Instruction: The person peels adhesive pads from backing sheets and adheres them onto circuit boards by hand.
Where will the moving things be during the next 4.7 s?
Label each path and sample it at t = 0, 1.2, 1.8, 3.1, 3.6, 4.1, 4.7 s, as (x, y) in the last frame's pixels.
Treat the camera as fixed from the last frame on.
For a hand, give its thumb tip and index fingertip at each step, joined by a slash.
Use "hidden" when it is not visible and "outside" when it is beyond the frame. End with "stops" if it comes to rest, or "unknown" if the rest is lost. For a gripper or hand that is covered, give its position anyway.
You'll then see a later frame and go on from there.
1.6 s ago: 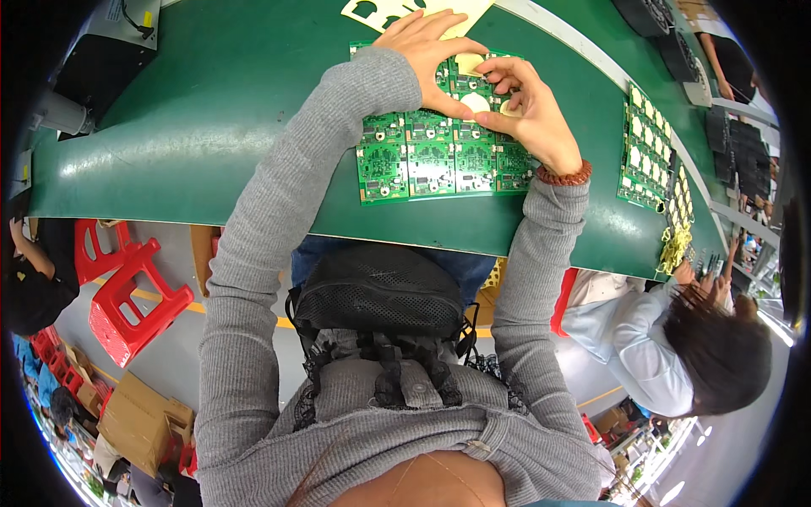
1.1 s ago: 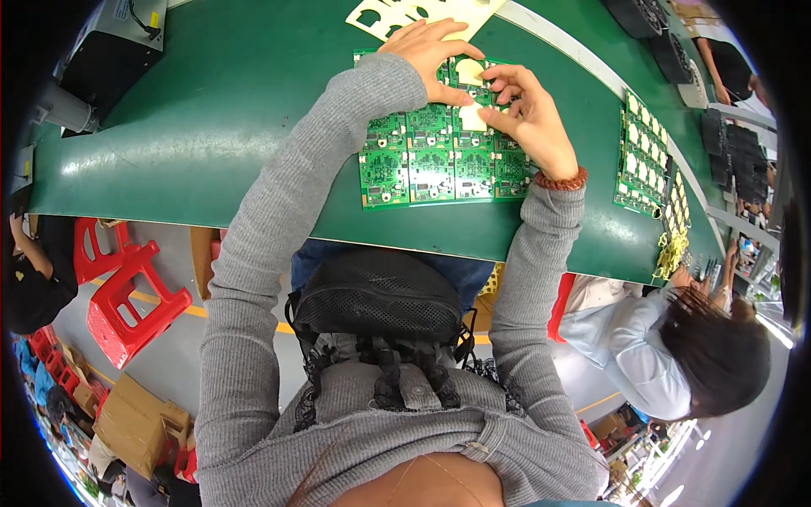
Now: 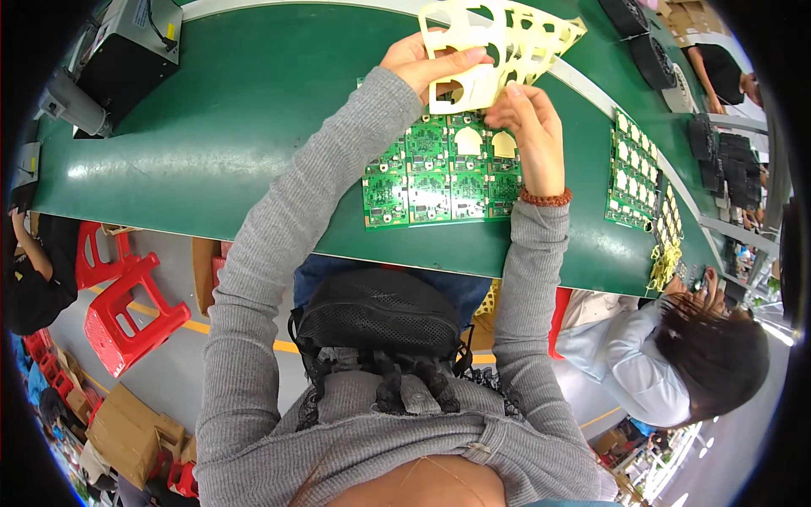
yellow backing sheet with holes: (492, 48) (476, 53) (469, 46) (444, 98) stops
yellow adhesive pad: hidden (504, 94) (496, 93) (439, 85) (458, 91) (451, 90) hidden
left hand: (479, 54)/(477, 42) (492, 72)/(488, 62) (489, 68)/(485, 60) (61, 237)/(36, 182) unknown
right hand: (515, 89)/(501, 88) (522, 95)/(533, 100) (487, 101)/(502, 87) (484, 103)/(518, 79) (454, 102)/(485, 73) (462, 99)/(493, 71) (487, 94)/(521, 67)

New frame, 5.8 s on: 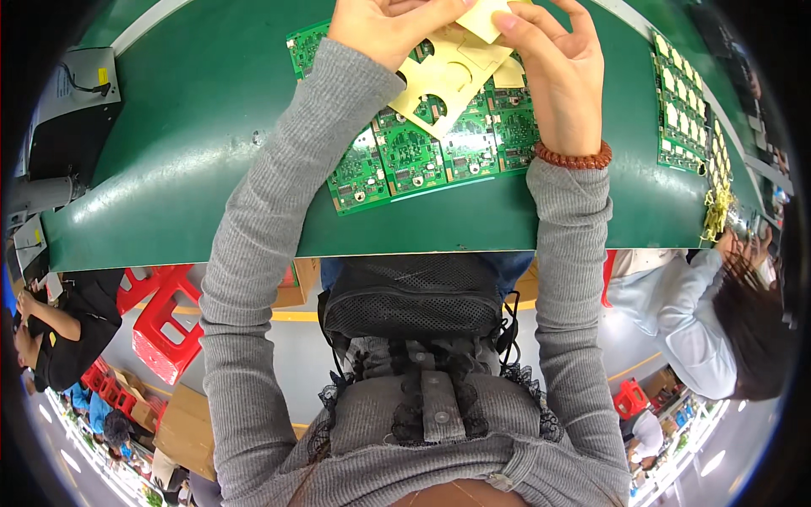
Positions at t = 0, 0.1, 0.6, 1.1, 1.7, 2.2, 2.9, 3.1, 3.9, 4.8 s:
green circuit board panel: (418, 133) (418, 133) (418, 133) (418, 133) (418, 133) (418, 133) (418, 133) (423, 109) stops
yellow backing sheet with holes: (446, 74) (446, 74) (446, 74) (446, 74) (446, 74) (446, 74) (446, 74) (446, 74) (446, 74) outside
yellow adhesive pad: (484, 18) (489, 17) (518, 143) (522, 130) (517, 127) (517, 126) (518, 121) (521, 114) (533, 113) (523, 117)
left hand: (465, 3)/outside (468, 1)/outside (508, 107)/(498, 88) (506, 109)/(498, 98) unknown
right hand: (505, 20)/outside (510, 17)/outside (526, 131)/(553, 81) (534, 125)/(559, 87) (527, 121)/(558, 86) (527, 120)/(556, 87) (518, 124)/(543, 95) (513, 126)/(537, 90) (544, 118)/(557, 89) (506, 16)/(512, 16)

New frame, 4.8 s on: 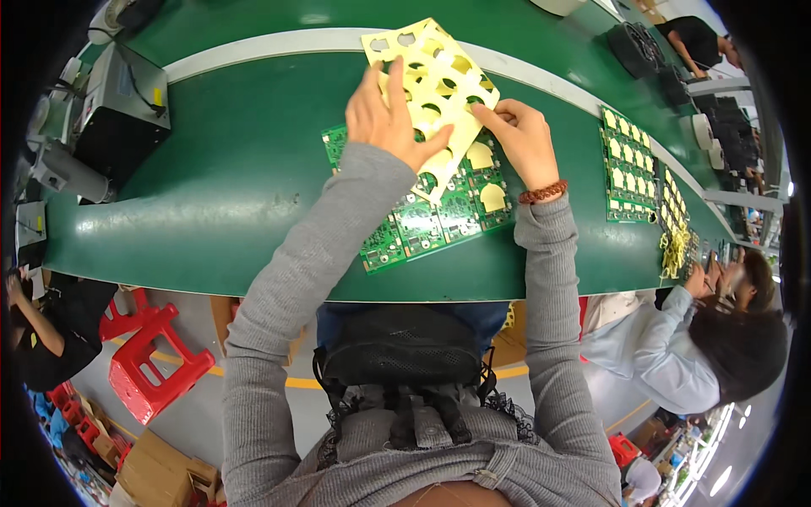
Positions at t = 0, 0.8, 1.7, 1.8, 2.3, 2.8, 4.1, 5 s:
yellow backing sheet with holes: (433, 99) (448, 106) (438, 104) (431, 94) (427, 98) (423, 92) (183, 230) hidden
yellow adhesive pad: hidden (479, 125) (471, 114) (466, 107) (464, 109) (512, 95) (465, 113) (473, 116)
left hand: (440, 113)/(404, 56) (467, 127)/(450, 84) (449, 103)/(443, 92) (447, 97)/(439, 85) (442, 92)/(433, 84) (433, 89)/(416, 74) (172, 319)/(156, 308) (208, 256)/(213, 255)
right hand: (485, 117)/(490, 115) (505, 95)/(492, 95) (488, 98)/(510, 85) (491, 101)/(523, 79) (460, 117)/(490, 82) (508, 104)/(529, 81) (466, 114)/(492, 89) (474, 119)/(499, 95)

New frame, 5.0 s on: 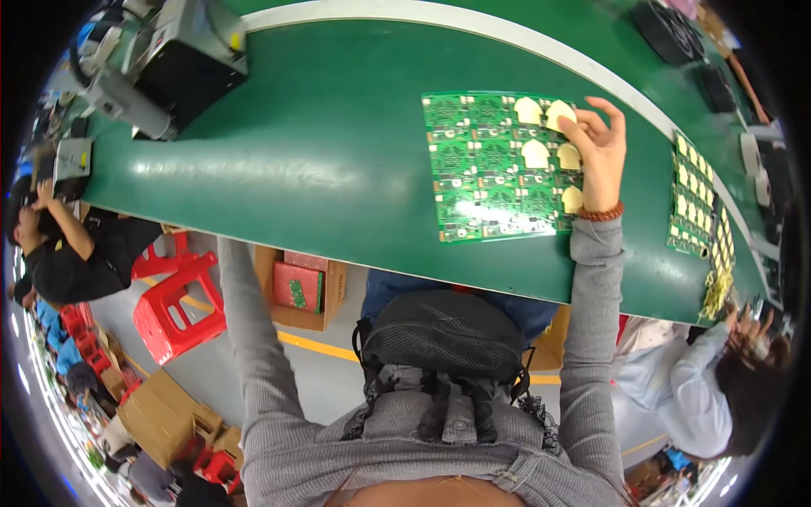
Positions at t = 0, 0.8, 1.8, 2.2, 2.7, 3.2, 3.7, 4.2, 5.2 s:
green circuit board panel: (504, 165) (526, 150) (567, 150) (571, 153) (571, 153) (571, 153) (570, 154) (568, 148) (569, 161)
yellow adhesive pad: (560, 117) (574, 117) (571, 96) (569, 97) (571, 98) (570, 97) (570, 97) (570, 94) (561, 106)
left hand: (261, 209)/(266, 209) (481, 134)/(462, 63) (539, 100)/(522, 67) (544, 107)/(541, 92) (546, 108)/(542, 94) unknown
right hand: (562, 119)/(587, 101) (571, 122)/(592, 99) (570, 98)/(598, 73) (570, 98)/(599, 73) (571, 96)/(600, 75) (572, 96)/(599, 75) (570, 96)/(598, 74) (571, 91)/(602, 72) (568, 98)/(573, 91)

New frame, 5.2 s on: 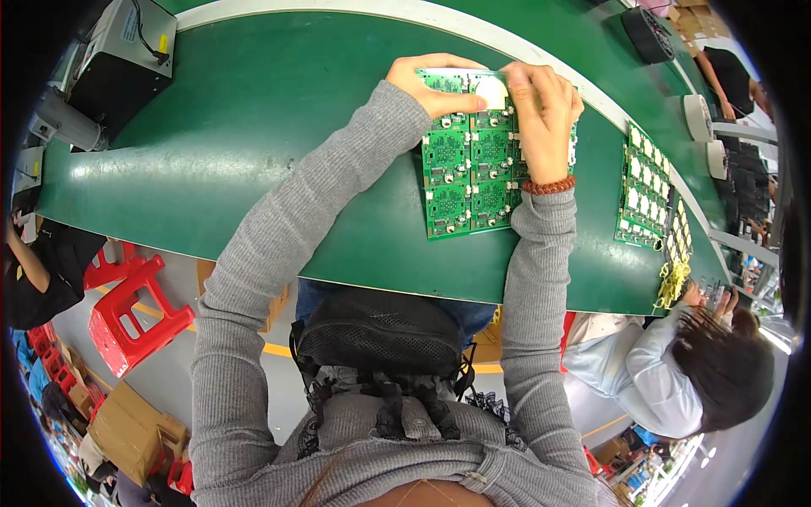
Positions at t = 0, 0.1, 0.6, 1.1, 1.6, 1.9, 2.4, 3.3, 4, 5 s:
green circuit board panel: (499, 152) (500, 153) (501, 154) (500, 157) (476, 160) (496, 160) stops
left hand: (484, 107)/(482, 76) (485, 106)/(482, 76) (487, 109)/(483, 79) (483, 99)/(483, 77) (473, 78)/(449, 36) (445, 56)/(429, 18) outside unknown
right hand: (499, 84)/(507, 76) (500, 86)/(507, 76) (505, 102)/(501, 77) (502, 90)/(503, 80) (495, 86)/(499, 76) (498, 83)/(502, 75) (535, 92)/(530, 87) unknown

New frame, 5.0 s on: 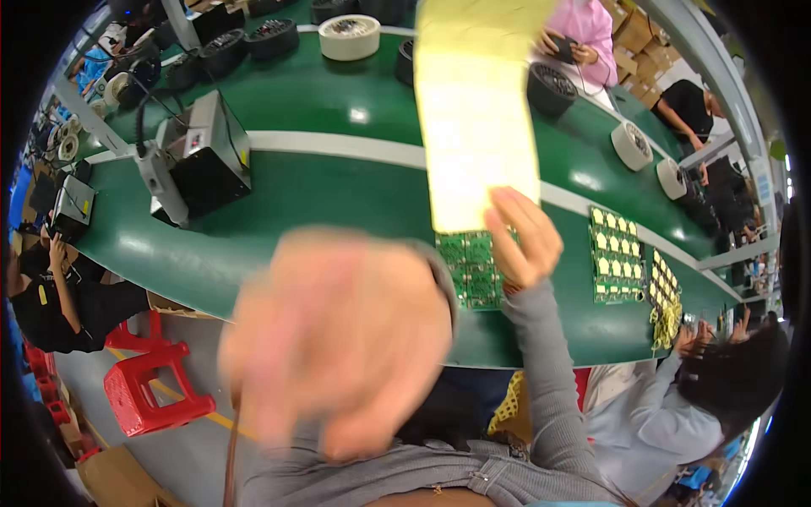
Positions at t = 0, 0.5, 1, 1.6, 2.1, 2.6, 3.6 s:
full sheet of yellow adhesive pads: (478, 114) (449, 165) (477, 218) (485, 258) (478, 277) (486, 276) (482, 300)
left hand: (372, 450)/(268, 419) (438, 167)/(444, 162) (461, 195)/(464, 177) (468, 212)/(466, 204) (458, 191)/(453, 186) (464, 191)/(467, 186) (463, 193)/(469, 201)
right hand: (493, 214)/(494, 207) (468, 223)/(469, 219) (509, 188)/(502, 190) (523, 189)/(504, 188) (497, 200)/(482, 202) (507, 193)/(499, 199) (475, 211)/(490, 187)

